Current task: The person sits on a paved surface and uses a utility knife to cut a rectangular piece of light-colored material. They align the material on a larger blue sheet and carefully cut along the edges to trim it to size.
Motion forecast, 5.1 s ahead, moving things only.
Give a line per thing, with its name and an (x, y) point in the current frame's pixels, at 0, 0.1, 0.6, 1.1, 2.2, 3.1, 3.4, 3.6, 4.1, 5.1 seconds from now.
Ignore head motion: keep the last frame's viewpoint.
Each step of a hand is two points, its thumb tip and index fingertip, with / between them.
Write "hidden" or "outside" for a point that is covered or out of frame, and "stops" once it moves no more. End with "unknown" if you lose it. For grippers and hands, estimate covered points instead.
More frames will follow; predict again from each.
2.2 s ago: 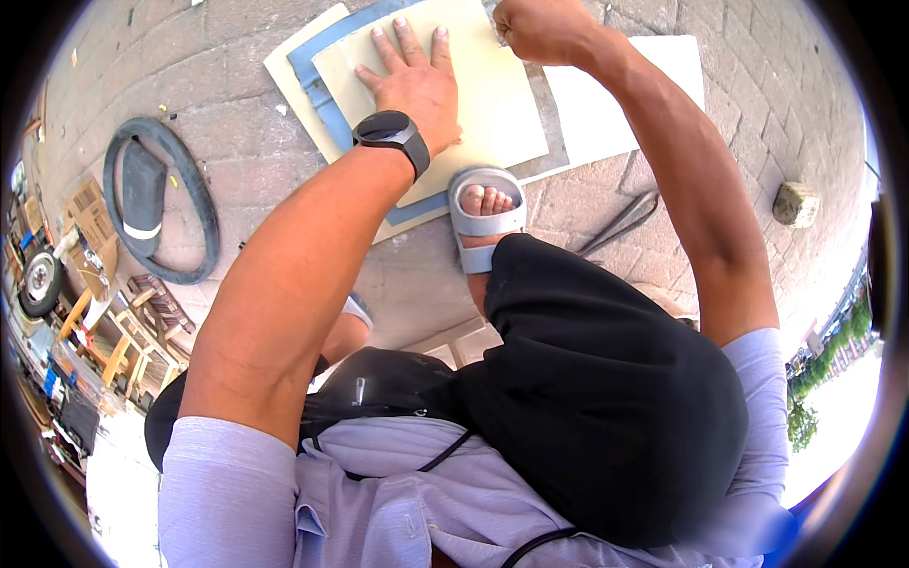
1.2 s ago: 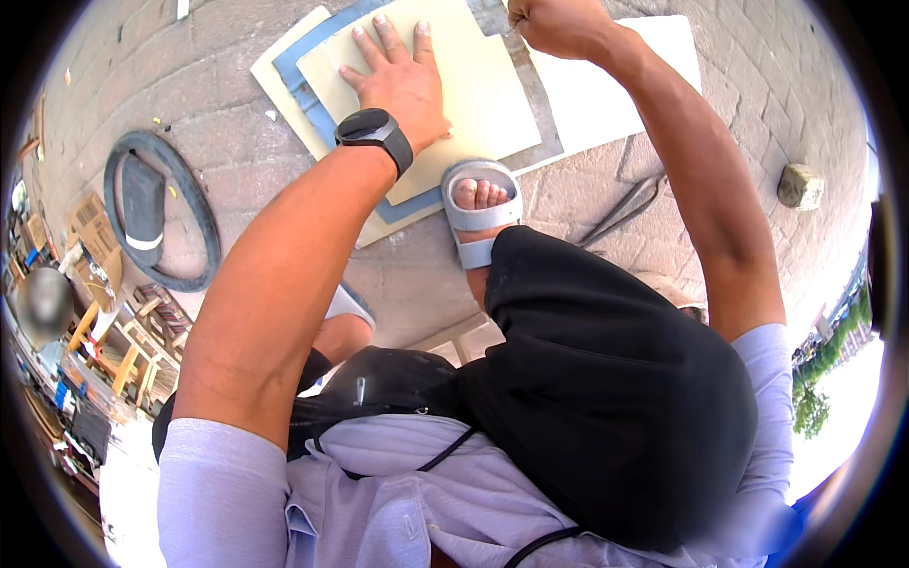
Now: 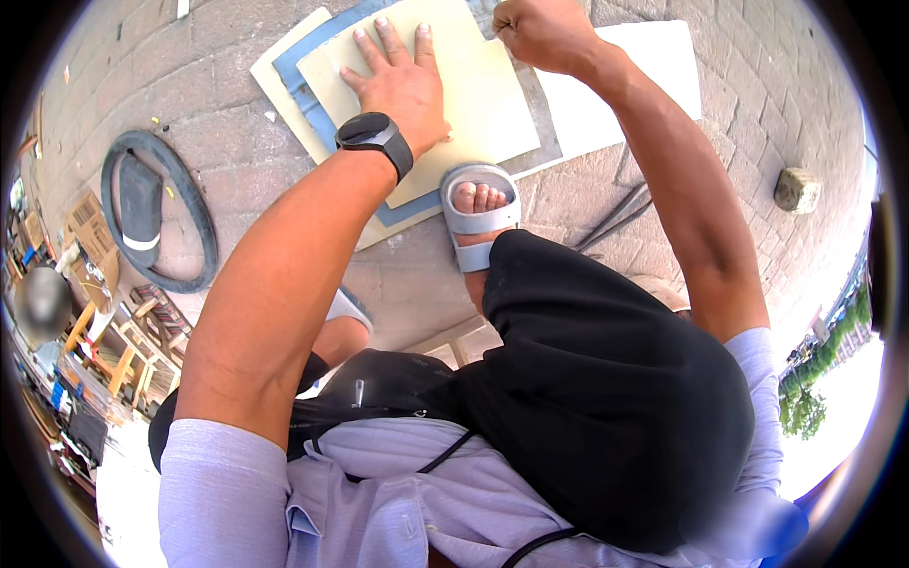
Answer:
small thin metal scoring tool: (500, 31) (497, 32) (514, 44) (505, 46) (538, 129) (533, 113) (515, 76) (516, 77) (505, 58) (545, 142)
right hand: (516, 29)/(509, 32) (514, 29)/(506, 32) (524, 47)/(523, 51) (516, 57)/(516, 56) (543, 139)/(541, 131) (537, 121)/(535, 117) (520, 84)/(517, 77) (519, 84)/(517, 74) (514, 71)/(514, 72) (550, 150)/(551, 152)

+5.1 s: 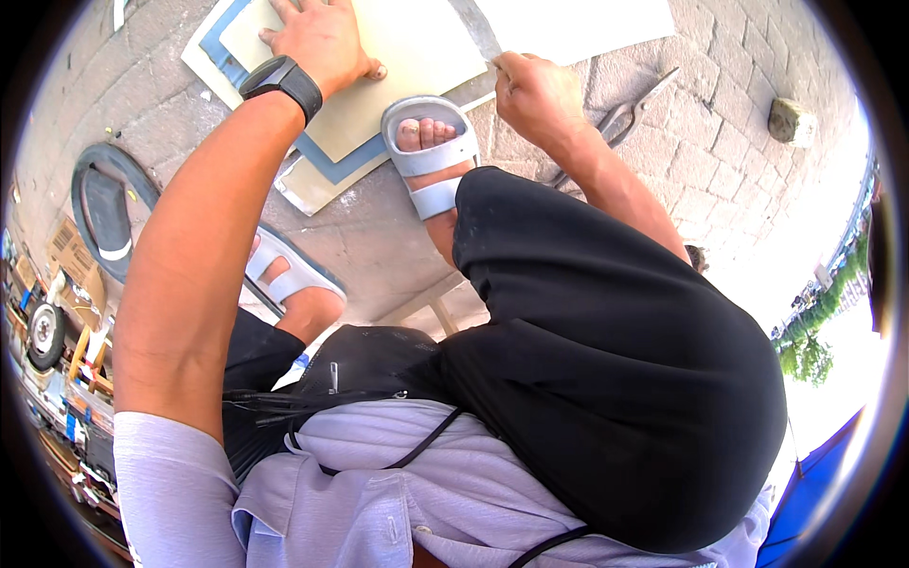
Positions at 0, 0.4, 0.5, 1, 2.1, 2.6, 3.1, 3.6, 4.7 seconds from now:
small thin metal scoring tool: (498, 67) (505, 77) (507, 69) (498, 75) (476, 78) (476, 71) hidden hidden (489, 77)
right hand: (505, 75)/(508, 78) (509, 84)/(514, 87) (508, 76)/(513, 79) (505, 84)/(509, 88) (483, 89)/(482, 81) (478, 77)/(478, 71) (381, 161)/(383, 153) (368, 163)/(365, 156) (487, 81)/(490, 78)

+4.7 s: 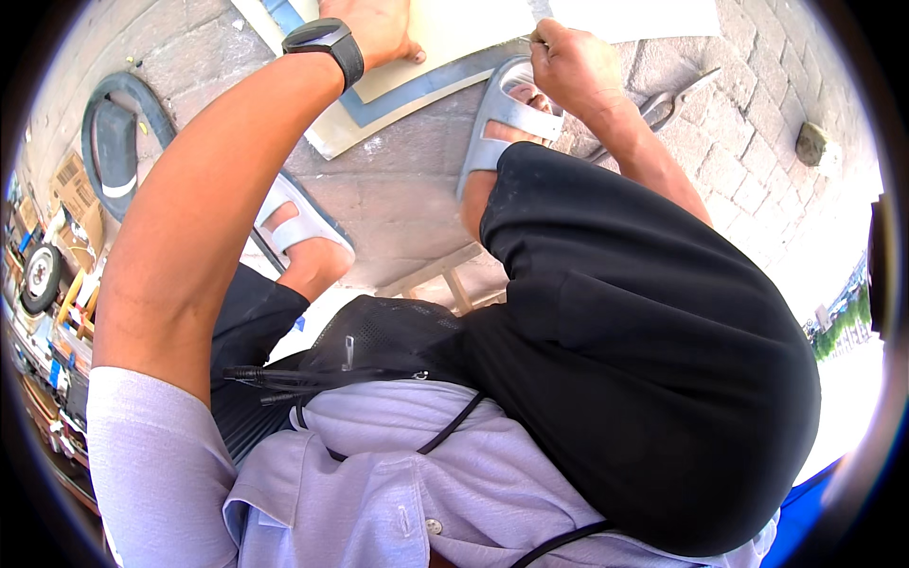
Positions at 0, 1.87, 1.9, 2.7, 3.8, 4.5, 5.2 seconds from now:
small thin metal scoring tool: (537, 41) hidden hidden (516, 57) hidden hidden hidden
right hand: (534, 44)/(537, 42) (441, 82)/(445, 80) (450, 77)/(454, 76) (517, 64)/(522, 62) (462, 67)/(468, 66) (412, 97)/(419, 94) (397, 106)/(402, 104)

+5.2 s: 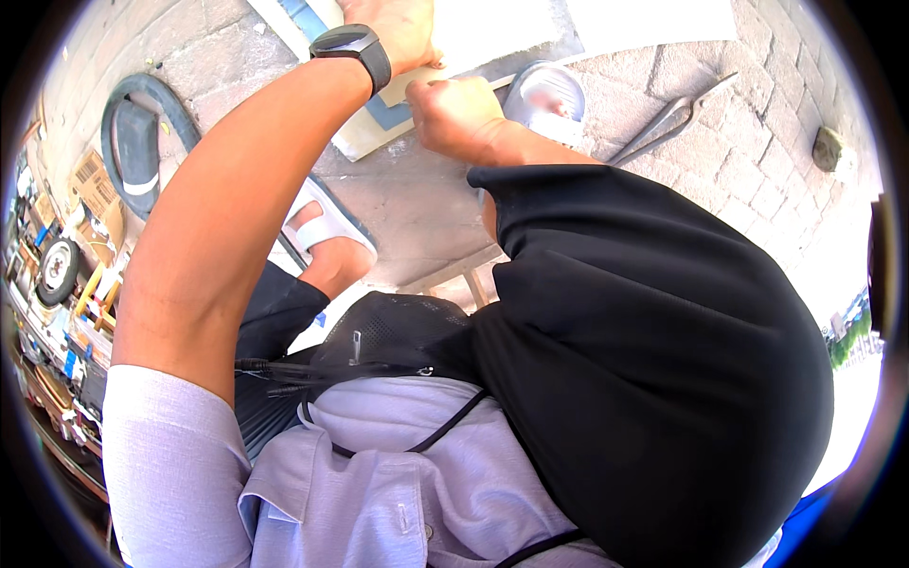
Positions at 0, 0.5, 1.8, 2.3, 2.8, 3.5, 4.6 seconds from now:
small thin metal scoring tool: hidden (564, 47) hidden outside (361, 40) hidden hidden
right hand: (421, 110)/(426, 108) (561, 49)/(565, 48) (800, 219)/(800, 216) outside (367, 40)/(372, 39) (391, 77)/(392, 76) (386, 87)/(388, 86)

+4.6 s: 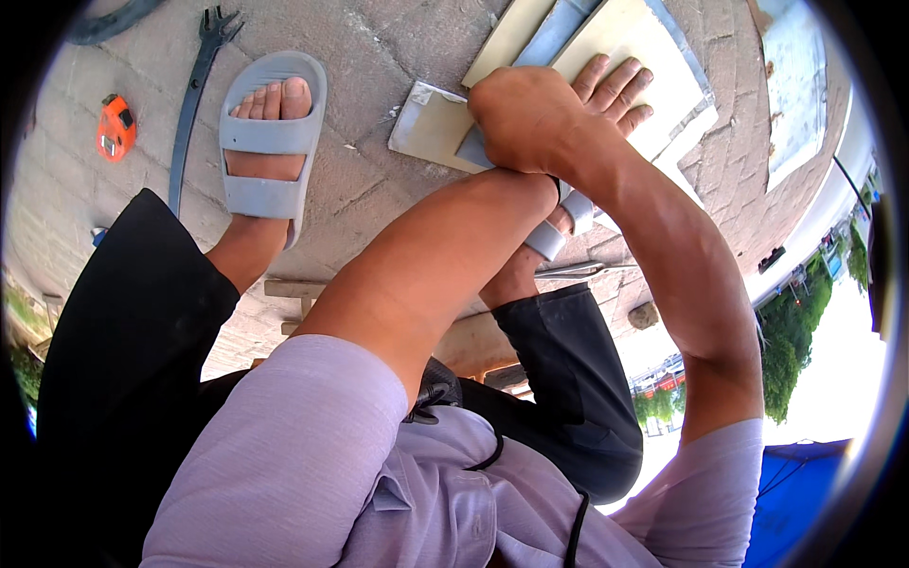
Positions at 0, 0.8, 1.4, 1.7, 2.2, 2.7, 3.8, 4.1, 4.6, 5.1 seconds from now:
small thin metal scoring tool: hidden hidden hidden hidden (597, 4) (595, 8) outside (591, 20) (567, 45) hidden
left hand: (622, 149)/(641, 107) (614, 138)/(630, 111) (619, 138)/(642, 109) (619, 138)/(642, 108) (616, 134)/(632, 106) (616, 131)/(632, 106) (616, 130)/(637, 103) (625, 136)/(634, 110) (627, 129)/(630, 110) (622, 134)/(638, 107)
right hand: (509, 131)/(502, 126) (576, 48)/(568, 45) outside outside (606, 15)/(611, 20) (610, 16)/(613, 17) outside/(622, 6) (601, 32)/(608, 39) (583, 70)/(588, 72) (609, 11)/(609, 12)

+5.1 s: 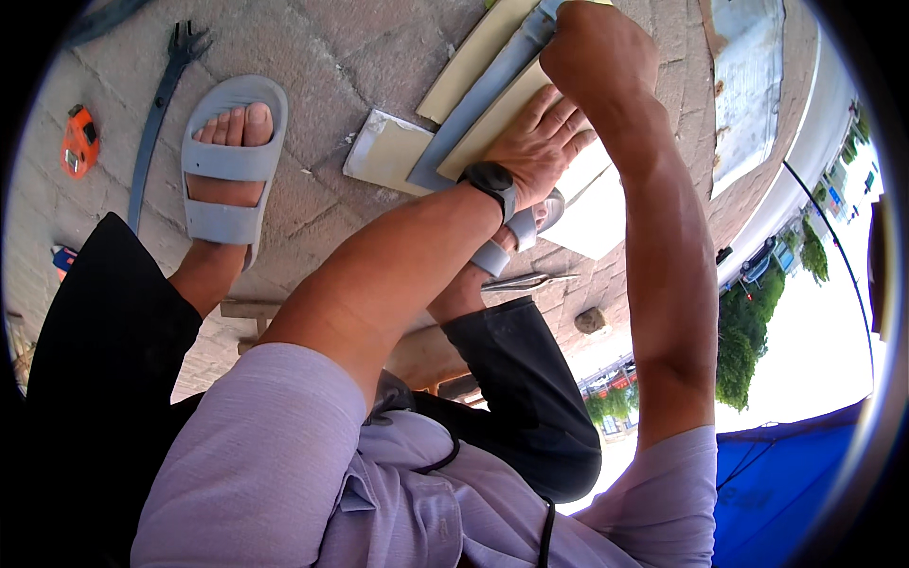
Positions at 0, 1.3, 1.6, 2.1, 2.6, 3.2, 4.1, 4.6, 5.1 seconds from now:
small thin metal scoring tool: hidden hidden (507, 84) hidden hidden hidden hidden hidden (567, 30)
left hand: (567, 156)/(584, 129) (568, 158)/(587, 125) (572, 157)/(572, 137) (544, 139)/(567, 106) (564, 159)/(582, 130) stops
right hand: (563, 42)/(564, 42) (496, 151)/(499, 143) (519, 99)/(525, 101) (477, 157)/(478, 155) (560, 51)/(554, 51) (591, 15)/(588, 24) (597, 10)/(595, 16) (590, 37)/(589, 35) (579, 38)/(580, 37)

